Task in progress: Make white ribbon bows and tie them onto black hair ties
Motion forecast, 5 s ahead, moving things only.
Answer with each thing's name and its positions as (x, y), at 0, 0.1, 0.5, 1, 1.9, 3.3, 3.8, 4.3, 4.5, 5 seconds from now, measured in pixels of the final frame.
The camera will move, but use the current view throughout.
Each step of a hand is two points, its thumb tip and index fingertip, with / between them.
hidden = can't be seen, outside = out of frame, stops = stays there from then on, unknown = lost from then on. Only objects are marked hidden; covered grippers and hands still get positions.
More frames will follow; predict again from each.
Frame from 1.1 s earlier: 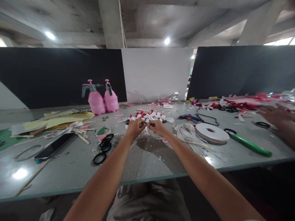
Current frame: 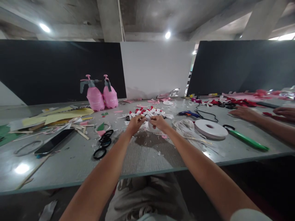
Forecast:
left hand: (146, 119)/(146, 119) (146, 120)/(146, 120) (140, 114)/(140, 119) (143, 117)/(143, 116) (146, 122)/(147, 122) (145, 123)/(145, 123) (146, 122)/(146, 122) (145, 123)/(145, 123) (145, 123)/(145, 123) (141, 118)/(141, 119)

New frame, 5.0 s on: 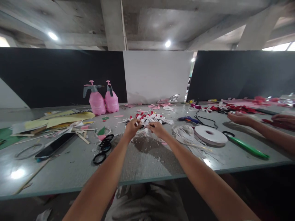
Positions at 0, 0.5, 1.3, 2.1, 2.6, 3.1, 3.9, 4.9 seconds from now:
left hand: (141, 124)/(141, 125) (146, 126)/(145, 127) (145, 126)/(145, 127) (145, 126)/(145, 125) (146, 128)/(147, 128) (149, 125)/(149, 130) (143, 125)/(144, 124) (132, 113)/(136, 117)

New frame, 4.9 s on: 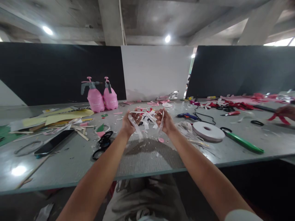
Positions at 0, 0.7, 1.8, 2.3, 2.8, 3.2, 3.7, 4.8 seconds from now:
white ribbon bow: (146, 118) (147, 119) (148, 120) (149, 119) (149, 122) (147, 122) (146, 126) (147, 122)
left hand: (130, 109)/(134, 112) (143, 114)/(142, 114) (149, 123)/(147, 115) (147, 121)/(147, 115) (146, 121)/(147, 116) (145, 121)/(146, 116) (144, 119)/(143, 118) (145, 120)/(144, 119)
right hand: (163, 107)/(159, 112) (149, 115)/(151, 115) (146, 119)/(148, 121) (148, 118)/(152, 118) (147, 119)/(149, 123) (146, 121)/(146, 123) (146, 125)/(146, 127) (148, 118)/(148, 120)

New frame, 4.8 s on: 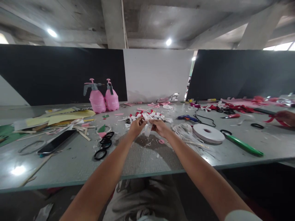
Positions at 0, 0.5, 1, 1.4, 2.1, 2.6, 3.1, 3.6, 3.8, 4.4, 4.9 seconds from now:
right hand: (149, 120)/(149, 122) (150, 119)/(151, 122) (150, 119)/(150, 117) (150, 119)/(149, 118) (154, 117)/(155, 115) (149, 119)/(149, 119) (148, 120)/(149, 122) (148, 121)/(149, 122) (146, 123)/(149, 126) (148, 120)/(151, 124) (148, 120)/(150, 122)

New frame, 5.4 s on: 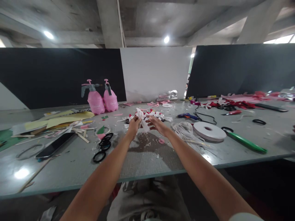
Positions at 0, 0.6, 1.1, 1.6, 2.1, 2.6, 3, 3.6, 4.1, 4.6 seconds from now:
white ribbon bow: (142, 120) (144, 123) (146, 123) (146, 122) (145, 125) (144, 125) (143, 126) (142, 124) (143, 123) (146, 121)
left hand: (143, 118)/(141, 119) (143, 119)/(142, 123) (147, 123)/(145, 125) (144, 120)/(144, 123) (142, 121)/(143, 121) (144, 118)/(144, 119) (143, 118)/(143, 119) (144, 118)/(144, 119) (141, 116)/(143, 117) (142, 120)/(144, 117)
right hand: (148, 120)/(146, 119) (157, 115)/(157, 113) (148, 120)/(149, 121) (148, 120)/(148, 123) (146, 121)/(146, 121) (145, 124)/(144, 122) (145, 125)/(143, 123) (144, 125)/(141, 121) (146, 120)/(146, 124) (152, 116)/(150, 116)

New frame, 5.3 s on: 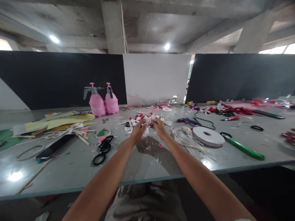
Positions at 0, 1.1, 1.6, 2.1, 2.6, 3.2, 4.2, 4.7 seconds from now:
white ribbon bow: (148, 123) (150, 117) (148, 124) (151, 128) (152, 131) (153, 133) (156, 135) (150, 132)
left hand: (147, 125)/(148, 121) (149, 119)/(149, 111) (146, 130)/(143, 113) (152, 133)/(148, 116) (146, 135)/(147, 117) (153, 139)/(148, 118) (155, 140)/(150, 123) (150, 133)/(146, 124)
right hand: (151, 121)/(149, 121) (158, 120)/(153, 111) (162, 126)/(153, 119) (154, 134)/(152, 117) (164, 137)/(159, 118) (157, 136)/(155, 118) (162, 144)/(160, 120) (166, 142)/(161, 134)

